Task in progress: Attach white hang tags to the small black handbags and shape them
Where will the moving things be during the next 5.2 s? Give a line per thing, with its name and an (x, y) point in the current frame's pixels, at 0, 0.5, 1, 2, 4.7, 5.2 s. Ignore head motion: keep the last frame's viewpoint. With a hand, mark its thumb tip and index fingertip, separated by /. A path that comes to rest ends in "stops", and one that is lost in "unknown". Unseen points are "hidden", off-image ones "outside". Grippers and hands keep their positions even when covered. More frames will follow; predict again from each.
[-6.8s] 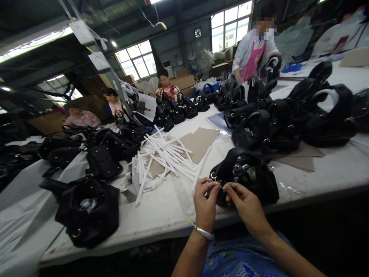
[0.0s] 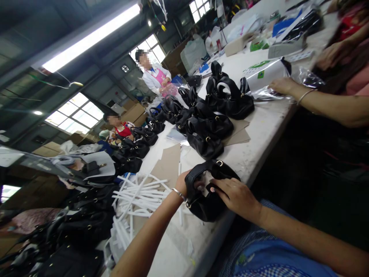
right hand: (217, 190)/(211, 184) (221, 203)/(212, 190) (217, 198)/(209, 189) (214, 191)/(209, 187) (212, 186)/(210, 183) (212, 185)/(211, 184)

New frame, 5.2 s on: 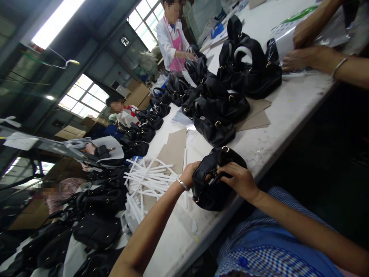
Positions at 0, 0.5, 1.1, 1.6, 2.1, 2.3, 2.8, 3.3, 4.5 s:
white foam stick: (185, 173) (185, 173) (185, 173) (186, 172) (180, 187) (181, 188) (179, 194) (184, 179) (216, 156)
right hand: (220, 175)/(219, 174) (218, 175)/(216, 172) (227, 179)/(229, 165) (244, 184)/(242, 171) (251, 184)/(243, 176) (251, 189)/(241, 183) (255, 192)/(243, 188) (250, 192)/(239, 188) (221, 167)/(213, 162)

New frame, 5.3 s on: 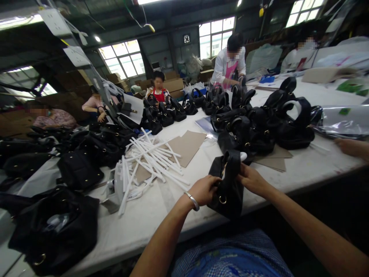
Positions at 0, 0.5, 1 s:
left hand: (217, 192)/(223, 182) (229, 202)/(224, 183) (224, 194)/(217, 184)
right hand: (229, 173)/(227, 167) (233, 173)/(229, 169) (232, 181)/(227, 180)

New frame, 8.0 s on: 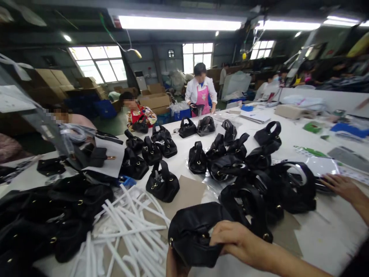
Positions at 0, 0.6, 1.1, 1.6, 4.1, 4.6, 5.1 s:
small black handbag: (199, 234) (211, 233) (216, 235) (217, 238) hidden (202, 137) (202, 137)
left hand: (173, 236)/(182, 230) (200, 239)/(191, 228) (209, 236)/(203, 231) (219, 248)/(204, 231) unknown
right hand: (220, 249)/(212, 251) (218, 258)/(211, 252) (219, 258)/(210, 252) (237, 249)/(235, 250) unknown

